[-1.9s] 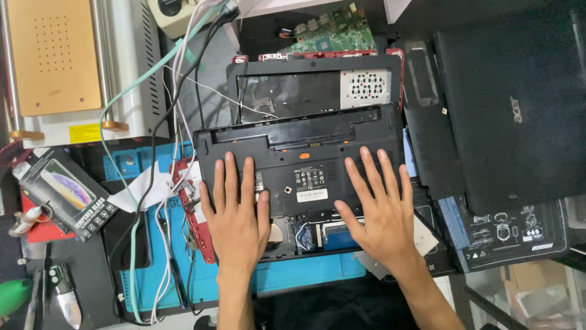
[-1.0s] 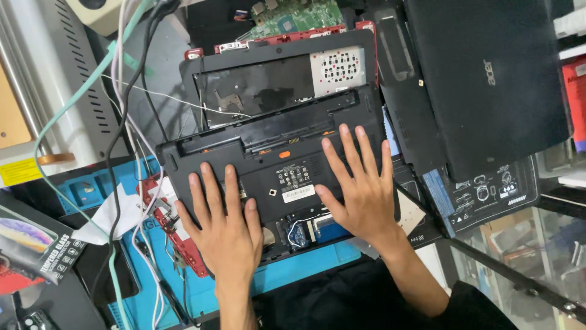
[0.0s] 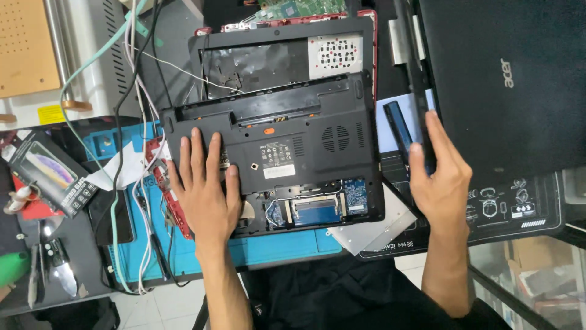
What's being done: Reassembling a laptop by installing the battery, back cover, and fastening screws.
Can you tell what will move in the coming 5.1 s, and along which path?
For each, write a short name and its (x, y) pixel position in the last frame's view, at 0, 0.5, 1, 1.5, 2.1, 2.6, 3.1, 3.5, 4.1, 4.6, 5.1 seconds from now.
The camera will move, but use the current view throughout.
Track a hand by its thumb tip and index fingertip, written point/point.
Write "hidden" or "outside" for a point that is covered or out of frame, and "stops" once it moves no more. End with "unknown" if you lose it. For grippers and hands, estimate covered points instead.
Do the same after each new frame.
black laptop back cover panel: (417, 81) (445, 86) (419, 98) (274, 197) (256, 207) (275, 199) (274, 202) stops
left hand: (232, 167)/(215, 135) (232, 167)/(215, 135) (213, 164)/(211, 143) (181, 197)/(187, 185) (180, 230)/(170, 211) (196, 232)/(184, 215) (199, 230)/(184, 215) (200, 230)/(185, 217) (201, 225)/(181, 211) (202, 226)/(182, 195) (203, 224)/(183, 195)
right hand: (417, 144)/(433, 114) (484, 139)/(483, 123) (490, 185)/(483, 173) (349, 217)/(334, 210) (343, 226)/(350, 174) (350, 219)/(368, 163) (350, 216)/(360, 168) (348, 220)/(357, 170) (345, 215)/(356, 167) (342, 214)/(348, 169) (342, 214)/(348, 171)

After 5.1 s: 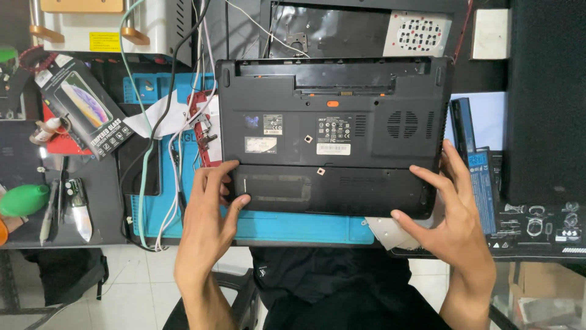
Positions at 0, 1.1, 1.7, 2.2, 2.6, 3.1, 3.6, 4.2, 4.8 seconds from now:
long black laptop battery with blue label: (476, 171) (476, 171) (476, 171) (476, 171) (476, 171) (487, 173) (497, 172) (548, 159) (392, 160)
left hand: (249, 197)/(234, 163) (294, 217)/(283, 164) (293, 217)/(284, 170) (312, 220)/(289, 174) (313, 201)/(305, 160) (372, 177)/(374, 133) (380, 174)/(383, 129) (382, 178)/(388, 140) (353, 162)/(342, 108)
right hand: (395, 214)/(413, 170) (345, 219)/(347, 173) (341, 216)/(342, 174) (342, 217)/(334, 174) (355, 205)/(364, 161) (475, 179)/(516, 153) (484, 183)/(518, 154) outside/(551, 122) (395, 145)/(346, 153)

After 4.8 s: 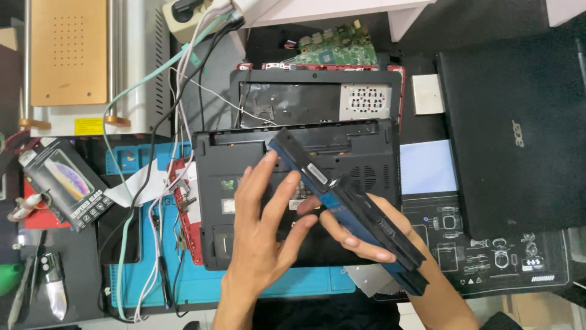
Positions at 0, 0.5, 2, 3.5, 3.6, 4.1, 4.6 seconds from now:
long black laptop battery with blue label: (348, 209) (302, 210) (227, 142) (313, 145) (313, 145) (296, 161) (241, 167)
left hand: (312, 215)/(292, 174) (279, 224)/(253, 172) (263, 189)/(249, 175) (268, 157)/(282, 127) (272, 156)/(280, 130) (267, 150)/(269, 156) (251, 123)/(147, 107)
right hand: (348, 196)/(308, 207) (314, 237)/(299, 190) (284, 229)/(289, 165) (366, 152)/(366, 128) (364, 152)/(365, 130) (380, 186)/(372, 151) (320, 218)/(312, 181)

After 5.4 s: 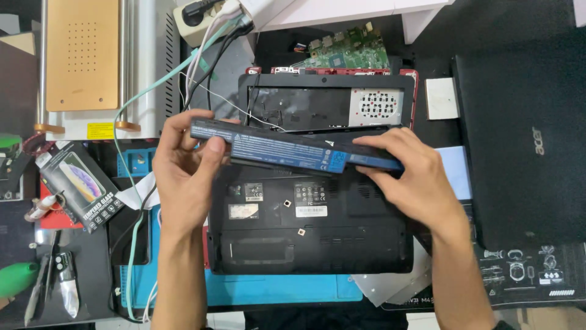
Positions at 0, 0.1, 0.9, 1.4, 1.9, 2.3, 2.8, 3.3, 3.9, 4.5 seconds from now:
long black laptop battery with blue label: (295, 150) (302, 149) (347, 147) (317, 153) (292, 120) (324, 139) (328, 141) (325, 143) stops
left hand: (220, 139)/(208, 115) (231, 140)/(218, 116) (270, 150)/(267, 116) (293, 174)/(303, 139) (278, 181)/(280, 106) (292, 152)/(316, 117) (299, 146)/(319, 121) (299, 145)/(313, 124) (308, 155)/(307, 124) (311, 168)/(309, 119)
right hand: (368, 169)/(364, 139) (373, 166)/(374, 141) (388, 181)/(406, 147) (282, 246)/(266, 251) (345, 175)/(350, 166) (373, 134)/(374, 113) (378, 146)/(377, 117) (377, 148)/(375, 121) stops

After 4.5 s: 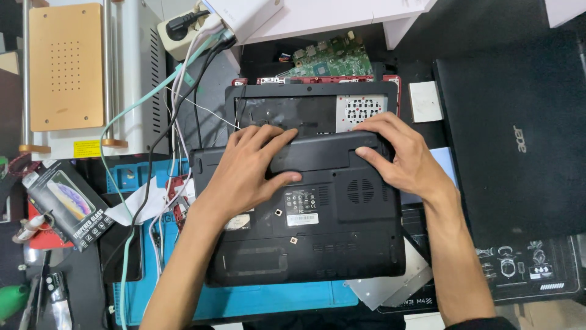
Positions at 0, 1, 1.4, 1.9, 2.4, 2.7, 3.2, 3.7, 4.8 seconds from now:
long black laptop battery with blue label: (307, 152) (306, 149) (307, 148) (305, 147) (304, 148) (305, 145) (306, 148) (300, 149) (285, 153)
left hand: (298, 179)/(292, 130) (287, 158)/(288, 134) (285, 158)/(296, 127) (291, 160)/(296, 129) (289, 160)/(295, 132) (279, 159)/(296, 129) (283, 164)/(294, 134) (288, 165)/(291, 131) (214, 170)/(209, 152)
right hand: (358, 154)/(357, 130) (363, 140)/(358, 133) (363, 139)/(359, 131) (363, 145)/(363, 129) (361, 148)/(360, 131) (360, 149)/(359, 129) (359, 147)/(357, 130) (348, 156)/(347, 134) (347, 152)/(343, 134)

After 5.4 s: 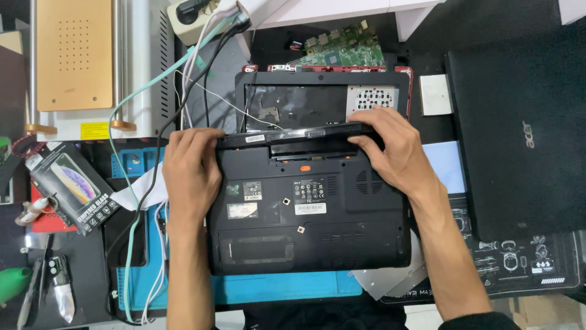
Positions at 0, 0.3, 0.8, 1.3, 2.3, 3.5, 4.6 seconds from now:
long black laptop battery with blue label: (295, 138) (295, 138) (297, 137) (298, 137) (307, 133) (305, 135) (307, 148)
left hand: (213, 141)/(219, 134) (234, 148)/(227, 134) (250, 149)/(244, 132) (247, 147)/(239, 132) (287, 140)/(284, 120) (290, 151)/(291, 127) (287, 168)/(282, 135)
right hand: (354, 138)/(354, 118) (353, 139)/(354, 120) (352, 137)/(355, 120) (353, 138)/(355, 119) (372, 136)/(370, 114) (365, 137)/(353, 120) (363, 153)/(352, 132)

